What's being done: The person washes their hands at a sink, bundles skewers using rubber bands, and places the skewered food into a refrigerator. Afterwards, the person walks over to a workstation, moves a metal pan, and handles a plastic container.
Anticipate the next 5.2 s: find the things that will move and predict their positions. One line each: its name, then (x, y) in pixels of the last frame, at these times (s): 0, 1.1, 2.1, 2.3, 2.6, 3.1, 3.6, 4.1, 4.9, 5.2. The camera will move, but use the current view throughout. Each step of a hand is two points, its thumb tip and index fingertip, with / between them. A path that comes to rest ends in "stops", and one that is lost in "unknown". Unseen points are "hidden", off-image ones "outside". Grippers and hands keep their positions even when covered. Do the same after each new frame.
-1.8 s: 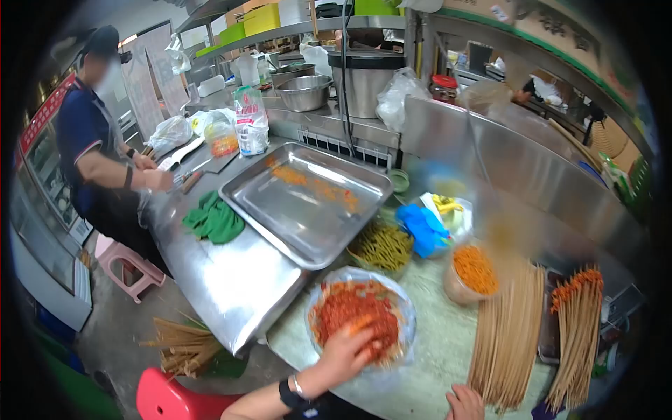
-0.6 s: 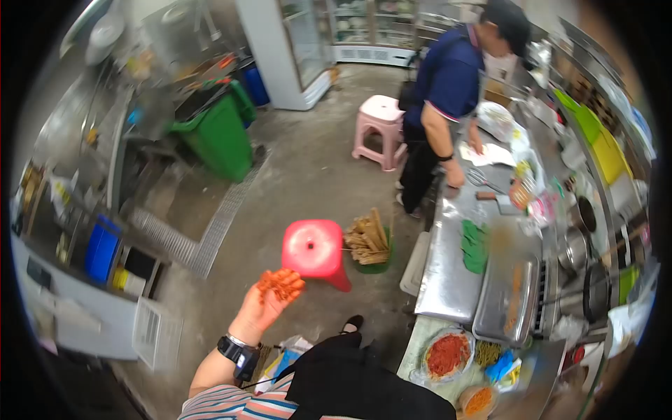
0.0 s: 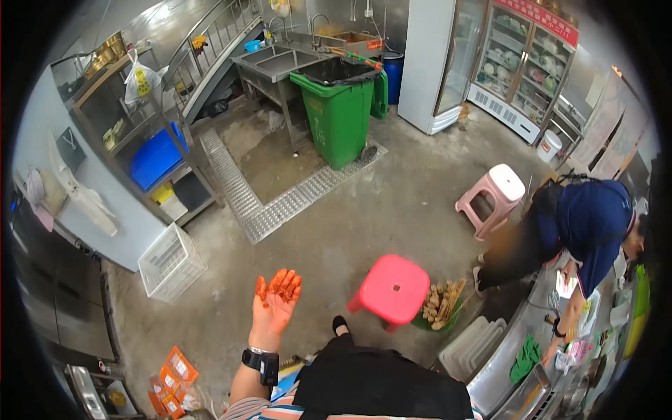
left hand: (258, 275)/(284, 268) (324, 85)/(338, 84) (386, 45)/(396, 47) (384, 37)/(391, 40) (366, 36)/(371, 38) (351, 25)/(354, 28) (343, 17)/(343, 21) (322, 44)/(323, 44) (331, 39)/(330, 39) (334, 42)/(333, 42)
right hand: (437, 378)/(434, 377) (449, 197)/(447, 200) (470, 138)/(471, 139) (454, 97)/(453, 99) (400, 46)/(399, 48) (332, 33)/(328, 34) (324, 41)/(322, 43) (361, 24)/(360, 25) stops

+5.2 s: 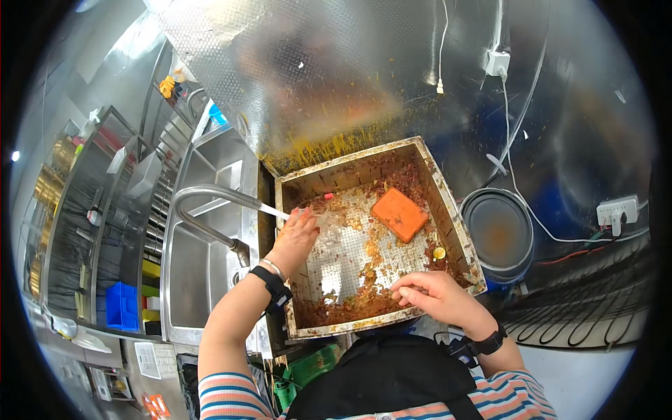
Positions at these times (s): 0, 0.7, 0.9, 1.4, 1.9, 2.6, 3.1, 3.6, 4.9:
left hand: (311, 234)/(317, 223) (313, 228)/(315, 215) (300, 213)/(299, 211) (277, 199)/(302, 198) (289, 205)/(290, 202) (282, 204)/(288, 204) (284, 201)/(293, 198) (257, 207)/(271, 188) (304, 225)/(296, 209)
right hand: (404, 290)/(395, 287) (286, 217)/(290, 217) (295, 198)/(289, 204) (284, 200)/(284, 206) (284, 211)/(278, 214) (288, 197)/(288, 210) (289, 214)/(289, 209) (276, 208)/(265, 208) (291, 196)/(288, 209)

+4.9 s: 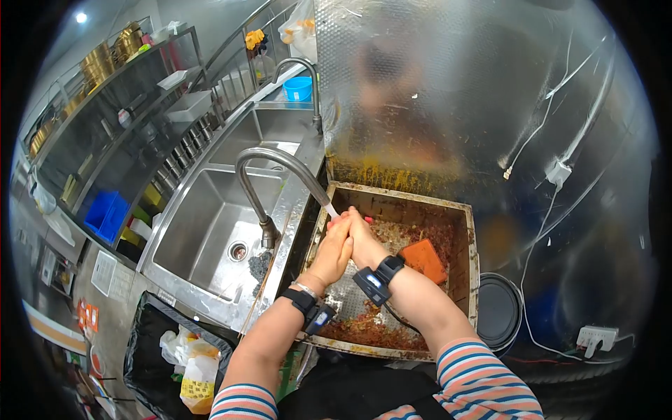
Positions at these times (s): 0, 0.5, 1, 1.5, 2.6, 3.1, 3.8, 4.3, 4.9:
left hand: (349, 239)/(349, 220) (344, 234)/(348, 218) (352, 216)/(354, 214) (349, 210)/(351, 219) (343, 220)/(344, 217) (257, 253)/(259, 240) (275, 263)/(270, 232) (327, 345)/(323, 329) outside
right hand: (350, 206)/(340, 217) (332, 207)/(329, 219) (328, 225)/(324, 221) (342, 236)/(337, 222) (345, 201)/(330, 213) (378, 247)/(373, 249) (381, 294)/(374, 292) (390, 317)/(390, 310) (269, 418)/(274, 417)

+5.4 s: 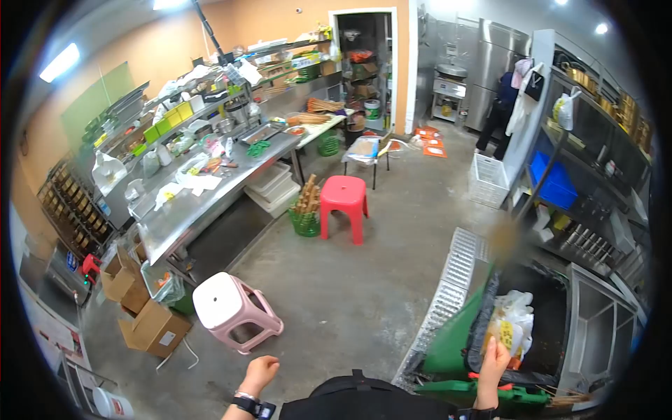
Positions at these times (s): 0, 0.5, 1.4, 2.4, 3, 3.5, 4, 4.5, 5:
left hand: (277, 363)/(276, 359) (302, 297)/(301, 295) (342, 221)/(341, 224) (345, 151)/(346, 154) (315, 136)/(314, 138) (305, 138)/(306, 140) (302, 106)/(303, 108) (324, 108)/(326, 115) (328, 108)/(332, 108)
right hand: (491, 336)/(493, 355) (452, 272)/(455, 263) (462, 239)/(460, 243) (421, 146)/(421, 148) (394, 122)/(396, 124) (360, 112)/(360, 113) (351, 103)/(351, 104) (332, 104)/(331, 101) (331, 111)/(331, 112)

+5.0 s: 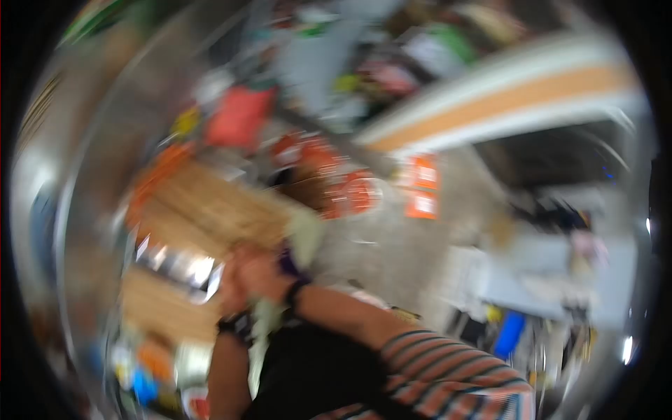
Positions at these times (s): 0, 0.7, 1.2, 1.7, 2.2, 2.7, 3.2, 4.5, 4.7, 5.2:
bundle of bamboo skewers with red and orange food: (189, 223) (178, 235) (180, 238) (185, 230) (179, 259) (174, 276) (173, 281) (183, 305) (201, 327) (213, 346)
right hand: (243, 258)/(241, 253) (233, 272)/(233, 244) (232, 274)/(233, 264) (249, 282)/(252, 275) (264, 269)/(260, 261) (237, 254)/(233, 240) (223, 247)/(218, 239) (194, 352)/(180, 323) (220, 382)/(200, 349) (245, 404)/(218, 374)

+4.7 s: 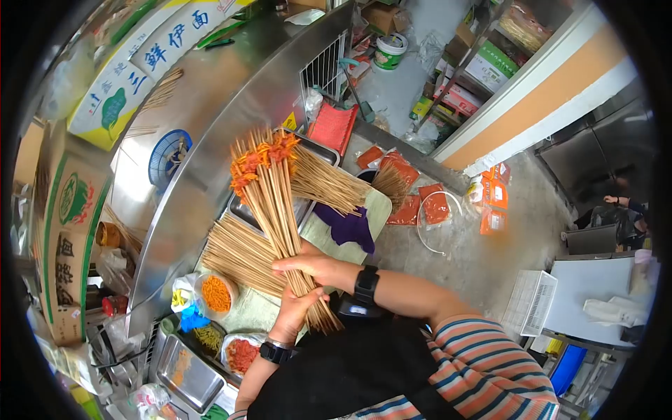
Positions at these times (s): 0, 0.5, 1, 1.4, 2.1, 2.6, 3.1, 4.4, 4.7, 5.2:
bundle of bamboo skewers with red and orange food: (280, 226) (288, 227) (270, 225) (217, 257) (178, 354) (181, 361) (202, 392) (216, 410) (214, 410) (188, 402)
left hand: (319, 287)/(317, 280) (328, 305)/(333, 298) (300, 241)/(282, 221) (238, 278)/(248, 248) (188, 342)/(178, 330) (184, 348)/(178, 341) (202, 377)/(197, 374) (223, 396)/(227, 395) (221, 397)/(224, 396) (205, 394)/(206, 393)
right hand: (277, 265)/(272, 244) (289, 281)/(279, 256) (283, 290)/(284, 246) (295, 320)/(298, 316) (273, 351)/(267, 335) (233, 310)/(239, 318) (231, 339)/(228, 328) (197, 298)/(197, 295) (188, 302)/(187, 299) outside

